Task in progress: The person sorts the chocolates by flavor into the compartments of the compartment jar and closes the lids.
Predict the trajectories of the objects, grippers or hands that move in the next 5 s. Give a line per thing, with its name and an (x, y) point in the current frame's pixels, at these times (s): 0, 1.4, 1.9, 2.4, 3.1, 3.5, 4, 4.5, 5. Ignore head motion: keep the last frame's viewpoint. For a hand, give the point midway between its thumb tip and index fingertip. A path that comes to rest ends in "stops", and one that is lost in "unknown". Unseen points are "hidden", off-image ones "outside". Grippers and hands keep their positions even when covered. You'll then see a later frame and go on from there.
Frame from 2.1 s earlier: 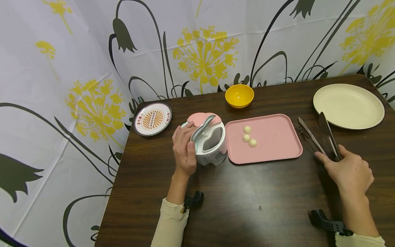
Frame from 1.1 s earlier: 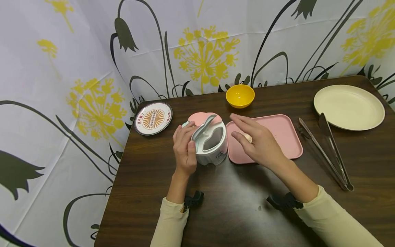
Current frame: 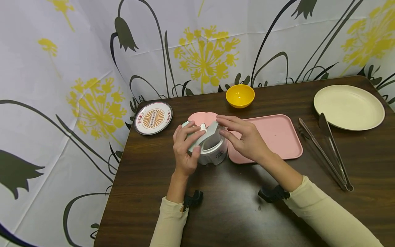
left hand: (194, 139) (197, 141) (197, 140) (196, 140) (191, 145) (195, 146) (198, 147) stops
right hand: (212, 127) (213, 134) (213, 135) (203, 149) (208, 143) (207, 145) (215, 139) (216, 137) (217, 134)

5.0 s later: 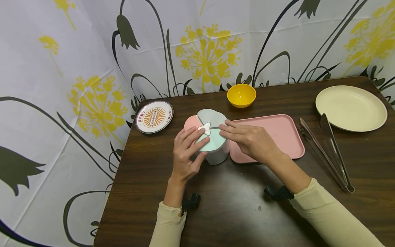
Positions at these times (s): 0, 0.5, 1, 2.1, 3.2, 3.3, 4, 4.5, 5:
metal tongs: (329, 152) (329, 152) (329, 152) (329, 152) (326, 144) (326, 144) (304, 139) (276, 147) (273, 147)
left hand: (201, 145) (194, 138) (189, 134) stops
right hand: (218, 134) (218, 129) (217, 128) (234, 128) (317, 147) (316, 147) (301, 143) (274, 152) (271, 152)

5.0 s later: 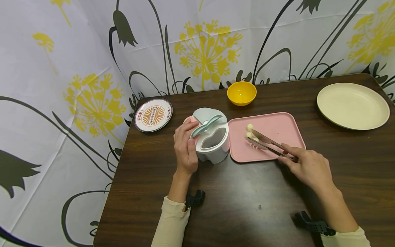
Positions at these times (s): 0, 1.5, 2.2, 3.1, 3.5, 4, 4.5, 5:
metal tongs: (273, 146) (249, 143) (243, 146) (260, 138) (267, 143) (266, 142) (266, 140) (269, 135)
white chocolate ball: (255, 140) (224, 133) (218, 138) hidden hidden hidden hidden hidden
white chocolate ball: (249, 135) (249, 135) (249, 135) (249, 135) (249, 135) (249, 135) (249, 134) (248, 127)
right hand: (271, 151) (252, 148) (242, 150) (260, 144) (264, 145) (264, 146) (265, 145) (269, 141)

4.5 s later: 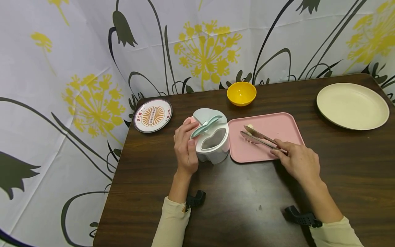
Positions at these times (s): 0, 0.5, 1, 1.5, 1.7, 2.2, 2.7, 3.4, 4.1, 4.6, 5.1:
metal tongs: (267, 141) (270, 135) (257, 138) (243, 143) (242, 144) (243, 144) (248, 142) (269, 135) stops
white chocolate ball: (249, 134) (248, 127) (232, 128) (218, 136) (217, 137) hidden hidden hidden hidden hidden hidden
right hand: (265, 145) (269, 141) (260, 144) (247, 148) (246, 148) (245, 148) (250, 146) (267, 140) stops

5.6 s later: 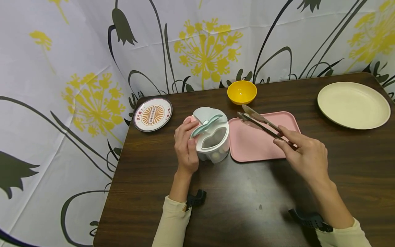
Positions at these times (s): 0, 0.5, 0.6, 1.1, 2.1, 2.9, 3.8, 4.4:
metal tongs: (269, 128) (247, 140) (243, 142) (240, 145) (290, 134) (328, 140) stops
white chocolate ball: (246, 117) (220, 132) (217, 134) (215, 138) hidden hidden hidden hidden
right hand: (267, 135) (251, 144) (248, 146) (244, 147) (287, 141) (320, 144) stops

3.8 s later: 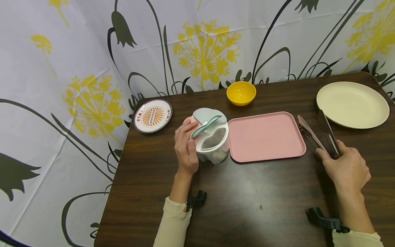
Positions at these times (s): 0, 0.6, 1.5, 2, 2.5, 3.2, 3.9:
right hand: (318, 144) (318, 144) (287, 133) (232, 129) (213, 124) (215, 126) unknown

